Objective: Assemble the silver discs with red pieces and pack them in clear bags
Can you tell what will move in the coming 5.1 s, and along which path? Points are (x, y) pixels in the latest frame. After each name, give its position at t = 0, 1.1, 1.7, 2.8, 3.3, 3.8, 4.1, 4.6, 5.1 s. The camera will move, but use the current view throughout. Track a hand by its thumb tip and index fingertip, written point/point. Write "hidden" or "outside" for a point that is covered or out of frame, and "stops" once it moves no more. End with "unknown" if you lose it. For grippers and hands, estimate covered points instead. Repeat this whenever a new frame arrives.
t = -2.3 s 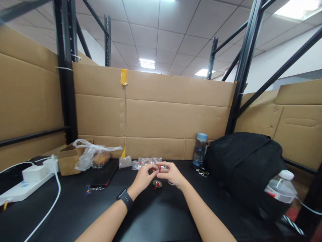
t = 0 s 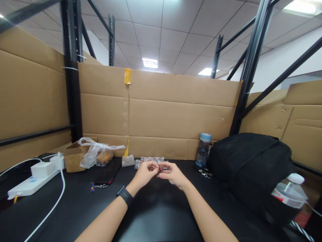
silver disc: (164, 169) (173, 180) stops
small clear plastic bag: hidden hidden (160, 171) (157, 165) (158, 165) (158, 165) (158, 165) (158, 165) (168, 162)
red plastic pin: (160, 169) (148, 180) hidden hidden hidden hidden hidden hidden hidden
left hand: (158, 170)/(159, 170) (147, 178)/(149, 179) (156, 179)/(160, 171) (154, 166)/(156, 166) (156, 170)/(155, 170) (156, 169)/(155, 166) (158, 171)/(156, 168) (156, 168)/(155, 170) (156, 178)/(156, 180)
right hand: (160, 177)/(157, 165) (164, 172)/(163, 163) (163, 173)/(160, 170) (163, 166)/(163, 162) (163, 166)/(163, 162) (163, 165)/(163, 162) (164, 164)/(164, 162) (164, 165)/(164, 163) (176, 159)/(176, 156)

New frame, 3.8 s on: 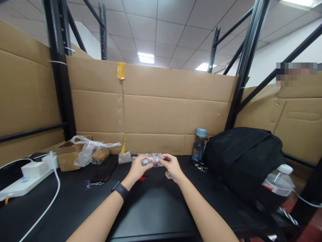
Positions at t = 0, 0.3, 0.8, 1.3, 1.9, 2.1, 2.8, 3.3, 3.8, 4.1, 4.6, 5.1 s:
silver disc: hidden hidden hidden hidden hidden hidden (155, 171) (157, 166) (158, 165) (170, 165) (169, 174) hidden
small clear plastic bag: (153, 161) (154, 160) (154, 161) (164, 157) (157, 163) (157, 163) (125, 157) stops
red plastic pin: hidden hidden hidden hidden hidden hidden hidden hidden (156, 165) (144, 170) (146, 174) hidden
left hand: (153, 165)/(151, 162) (154, 167)/(153, 164) (153, 163)/(152, 166) (153, 173)/(153, 175) (154, 168)/(159, 169) (153, 167)/(159, 169) (135, 158)/(130, 166) (144, 160)/(144, 159) (153, 168)/(154, 168) (142, 171)/(144, 171) (146, 173)/(147, 172) (148, 170)/(149, 171)
right hand: (159, 160)/(159, 158) (160, 160)/(160, 157) (160, 160)/(160, 158) (172, 154)/(173, 152) (162, 160)/(160, 158) (163, 159)/(160, 158) (154, 175)/(152, 170) (153, 169)/(154, 161) (156, 170)/(154, 161) (170, 172)/(167, 164) (170, 179)/(168, 172) unknown

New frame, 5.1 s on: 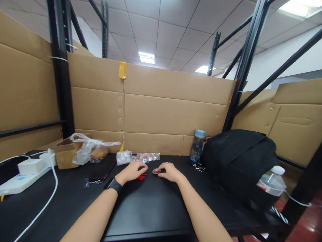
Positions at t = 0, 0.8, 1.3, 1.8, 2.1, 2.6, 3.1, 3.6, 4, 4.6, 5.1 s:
silver disc: (156, 169) (154, 165) (155, 165) (155, 164) (167, 168) (167, 173) stops
small clear plastic bag: hidden hidden hidden hidden (139, 158) (138, 157) (134, 158) (154, 165) (151, 173) (159, 171) (157, 162)
red plastic pin: (156, 172) (155, 168) (152, 166) (153, 166) (143, 170) hidden hidden hidden hidden hidden hidden
left hand: (147, 169)/(148, 170) (153, 165)/(154, 164) (153, 166)/(153, 166) (150, 168)/(150, 169) (139, 169)/(139, 171) (136, 164)/(141, 159) (135, 161)/(137, 161) (150, 161)/(153, 159) (153, 164)/(155, 164) (156, 173)/(157, 160) (152, 163)/(151, 153)

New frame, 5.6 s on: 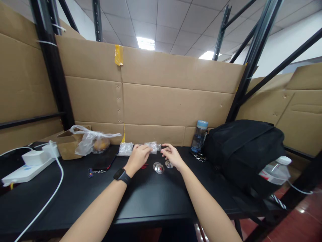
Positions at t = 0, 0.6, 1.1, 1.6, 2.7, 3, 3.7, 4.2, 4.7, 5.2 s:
silver disc: (158, 167) (158, 167) (158, 166) (161, 165) (159, 157) (165, 156) (169, 163) hidden hidden hidden
silver disc: hidden hidden hidden (156, 167) (156, 167) (156, 167) (157, 167) (159, 163) (159, 157) (170, 162)
small clear plastic bag: (152, 148) (126, 146) stops
red plastic pin: (162, 169) hidden hidden hidden (157, 158) (146, 158) hidden hidden hidden hidden
red plastic pin: hidden hidden hidden hidden (156, 167) (156, 167) (156, 168) (157, 162) (157, 157) (146, 162)
left hand: (148, 152)/(152, 152) (128, 155)/(128, 151) (119, 174)/(125, 172) (122, 170)/(125, 169) (153, 158)/(154, 159) (143, 157)/(144, 158) (154, 165)/(158, 166) (158, 165)/(156, 167) (156, 158)/(156, 160) (143, 160)/(143, 163)
right hand: (161, 152)/(162, 147) (160, 175)/(155, 164) (159, 175)/(155, 164) (160, 174)/(155, 165) (155, 163)/(154, 154) (164, 163)/(161, 154) (171, 168)/(167, 161) (160, 171)/(157, 162) (155, 164)/(155, 155) (169, 166)/(167, 159)

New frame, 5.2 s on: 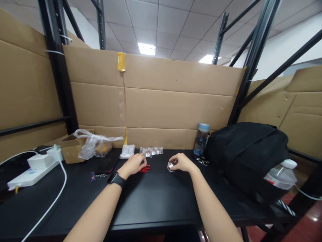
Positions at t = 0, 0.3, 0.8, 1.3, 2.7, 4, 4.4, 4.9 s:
small clear plastic bag: (144, 152) (144, 152) (148, 154) (157, 162) (158, 162) (156, 160) (157, 156) (135, 142)
left hand: (144, 164)/(145, 166) (145, 163)/(145, 166) (151, 158)/(151, 153) (153, 164)/(159, 160) (156, 168)/(158, 168) (155, 153)/(152, 148) (156, 156)/(153, 151) (134, 149)/(138, 149)
right hand: (170, 169)/(169, 162) (170, 172)/(168, 165) (169, 168)/(167, 162) (160, 167)/(159, 160) (163, 158)/(161, 158) (163, 154)/(164, 149) (162, 156)/(165, 147) (162, 157)/(161, 153)

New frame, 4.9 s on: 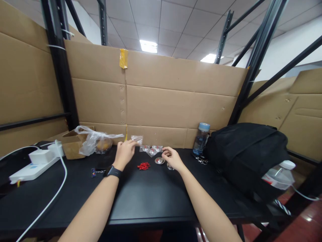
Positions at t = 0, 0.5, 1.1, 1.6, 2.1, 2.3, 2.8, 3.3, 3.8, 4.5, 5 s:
silver disc: (159, 161) (160, 161) (160, 152) (164, 153) (171, 165) (171, 166) (171, 166) (171, 167) (171, 167) hidden hidden
silver disc: hidden hidden (161, 162) (161, 162) (161, 162) (162, 162) (159, 167) (160, 154) (171, 157) (172, 165) (171, 167)
small clear plastic bag: (136, 141) (130, 147) stops
red plastic pin: hidden hidden (159, 152) (153, 157) (150, 162) hidden hidden hidden hidden hidden hidden
red plastic pin: hidden hidden (161, 163) (161, 163) (161, 163) (161, 161) (159, 158) (158, 154) (150, 160) hidden hidden
left hand: (135, 147)/(139, 147) (125, 155)/(131, 152) (152, 156)/(154, 155) (149, 159)/(150, 161) (150, 163)/(153, 162) (157, 165)/(164, 165) (157, 165)/(158, 169) (156, 154)/(158, 153) (148, 158)/(150, 159) (150, 160)/(152, 156) (154, 154)/(153, 154)
right hand: (162, 156)/(162, 151) (161, 165)/(158, 158) (157, 157)/(158, 150) (160, 159)/(161, 151) (171, 171)/(169, 163) (169, 166)/(168, 160) (164, 166)/(162, 158) (156, 161)/(157, 150) (170, 162)/(168, 152) (172, 171)/(170, 165) (169, 164)/(169, 158)

